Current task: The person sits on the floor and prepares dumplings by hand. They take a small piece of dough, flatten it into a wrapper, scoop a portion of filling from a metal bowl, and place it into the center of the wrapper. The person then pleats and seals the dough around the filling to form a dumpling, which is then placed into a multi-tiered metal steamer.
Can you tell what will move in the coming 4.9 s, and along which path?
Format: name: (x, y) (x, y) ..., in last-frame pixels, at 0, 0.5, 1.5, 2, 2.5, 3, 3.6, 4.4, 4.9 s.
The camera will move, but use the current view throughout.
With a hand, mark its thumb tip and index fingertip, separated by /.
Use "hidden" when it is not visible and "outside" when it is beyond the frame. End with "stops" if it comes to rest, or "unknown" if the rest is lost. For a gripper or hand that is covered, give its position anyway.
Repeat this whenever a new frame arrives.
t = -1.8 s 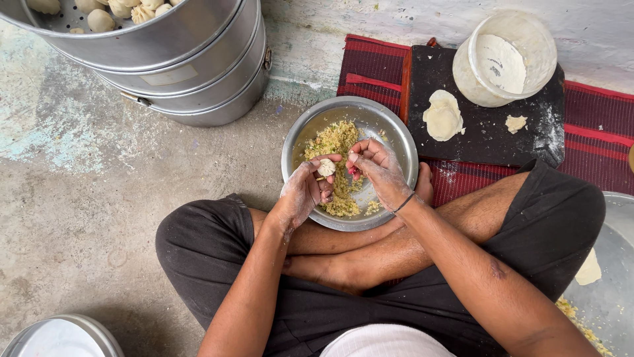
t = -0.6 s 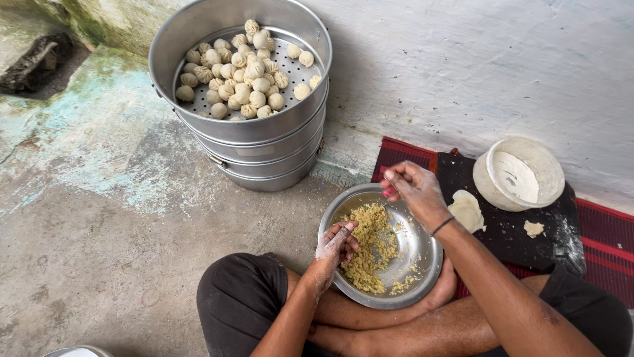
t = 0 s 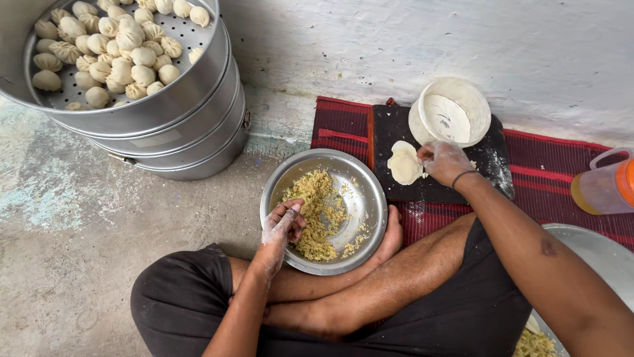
dough wrapper / dumpling: (404, 166) (400, 165) (291, 214) (292, 215) (296, 214) (306, 219) stops
portion of yellow filling: hidden hidden (332, 199) (297, 210) (301, 212) (306, 216) stops
left hand: (296, 209)/(303, 204) (295, 206)/(302, 203) (290, 213)/(289, 201) (294, 218)/(298, 202) (296, 216)/(301, 202) (308, 218)/(311, 208) (304, 214)/(310, 206) (308, 216)/(311, 209) (311, 216)/(309, 207)
right hand: (424, 161)/(423, 160) (400, 166)/(407, 162) (334, 205)/(331, 198) (307, 216)/(297, 202) (332, 196)/(329, 190) (320, 212)/(322, 210) (325, 221)/(318, 211) (324, 219)/(322, 211) (319, 217)/(318, 211)

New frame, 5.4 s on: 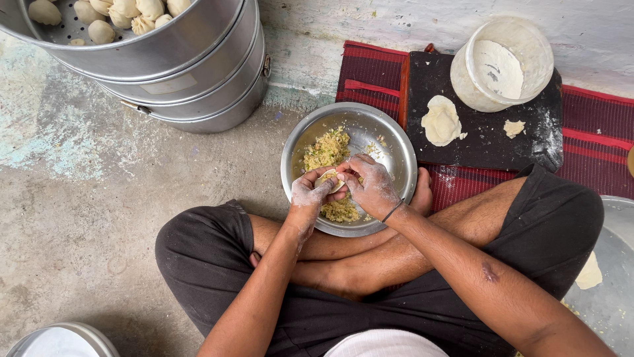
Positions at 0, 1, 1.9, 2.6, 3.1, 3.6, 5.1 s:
dough wrapper / dumpling: (330, 181) (333, 184) (336, 182) (338, 182) (343, 180) (333, 177) (329, 183)
left hand: (335, 176)/(339, 169) (332, 176)/(338, 171) (331, 177)/(336, 172) (331, 179)/(339, 171) (341, 184)/(339, 175) (330, 178)/(328, 167) (320, 165)/(333, 180)

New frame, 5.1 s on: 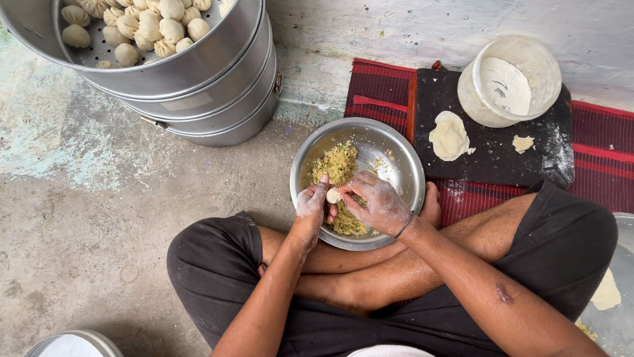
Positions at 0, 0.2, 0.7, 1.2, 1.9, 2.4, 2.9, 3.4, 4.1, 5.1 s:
dough wrapper / dumpling: (334, 195) (339, 192) (332, 185) outside hidden hidden hidden hidden hidden hidden
dough wrapper / dumpling: hidden hidden hidden hidden (442, 132) (442, 132) (442, 131) (450, 121) (460, 104) (317, 186)
left hand: (324, 177)/(337, 193) (339, 186)/(346, 198) (326, 179)/(325, 169) (321, 169)/(330, 173) (326, 181)/(331, 177) (321, 178)/(327, 173) (319, 178)/(325, 173) (322, 179)/(328, 174) (321, 181)/(327, 176) (320, 181)/(323, 178)
right hand: (342, 197)/(344, 191) (346, 199)/(350, 191) (334, 199)/(334, 173) (313, 26)/outside (470, 121)/(466, 119) (448, 131)/(452, 125) (451, 130)/(458, 127) (458, 113)/(454, 105) (468, 100)/(467, 96) (351, 185)/(345, 172)

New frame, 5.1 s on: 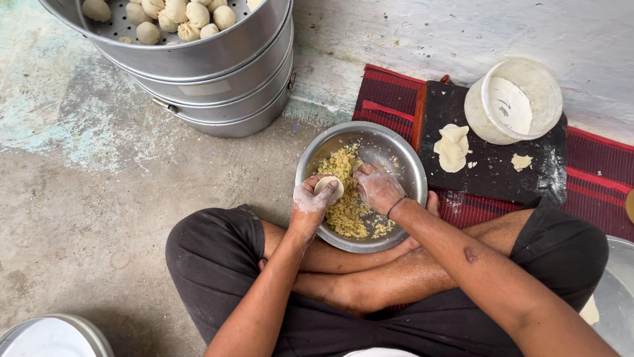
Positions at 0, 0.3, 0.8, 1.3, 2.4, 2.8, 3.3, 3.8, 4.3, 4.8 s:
dough wrapper / dumpling: (329, 187) (332, 190) (339, 190) stops
portion of yellow filling: hidden (367, 165) (344, 185) (337, 187) (339, 190) stops
left hand: (333, 184)/(336, 181) (331, 182)/(335, 178) (333, 191)/(338, 176) (338, 188)/(342, 177) (334, 183)/(341, 178) (340, 187)/(346, 181) (338, 187)/(344, 179) (345, 193)/(346, 180) (345, 195)/(345, 179) (335, 185)/(341, 177)
right hand: (359, 190)/(354, 178) (366, 178)/(365, 160) (348, 191)/(344, 176) (346, 187)/(344, 183) (365, 195)/(366, 184) (356, 195)/(358, 187) (366, 195)/(364, 186) (362, 188)/(364, 182) (364, 189)/(361, 182) (360, 201)/(358, 184)

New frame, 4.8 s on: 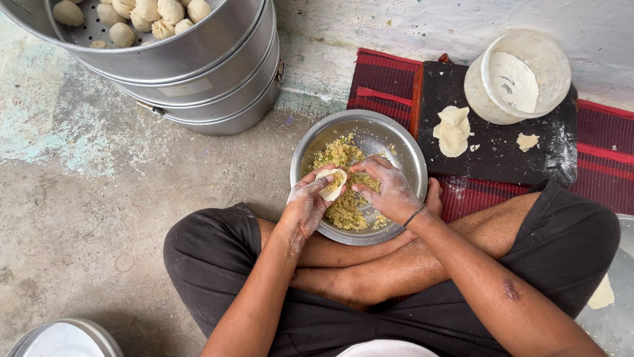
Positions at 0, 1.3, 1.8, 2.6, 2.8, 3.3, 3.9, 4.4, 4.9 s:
left hand: (328, 176)/(334, 166) (343, 183)/(344, 172) (341, 180)/(347, 174) (340, 182)/(346, 176) (341, 182)/(347, 178) (342, 184)/(348, 177) (340, 183)/(345, 178) (338, 180)/(348, 171) (339, 182)/(350, 175)

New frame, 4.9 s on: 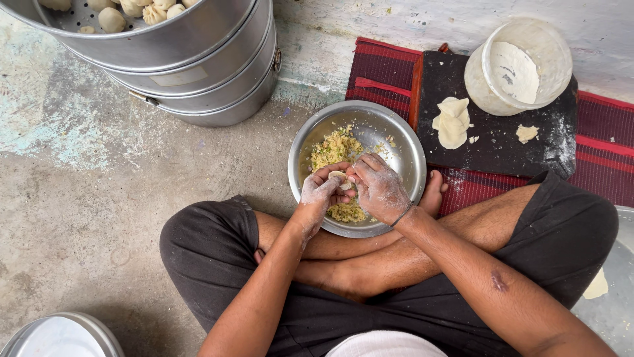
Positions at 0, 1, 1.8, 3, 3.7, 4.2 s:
left hand: (339, 175)/(350, 169) (342, 176)/(348, 165) (338, 166)/(349, 175) (334, 167)/(342, 160) (336, 169)/(347, 163) (330, 167)/(340, 155)
right hand: (352, 176)/(351, 174) (356, 170)/(358, 167) (353, 174)/(355, 171) (353, 174)/(349, 164) (378, 151)/(377, 149) (431, 125)/(430, 125)

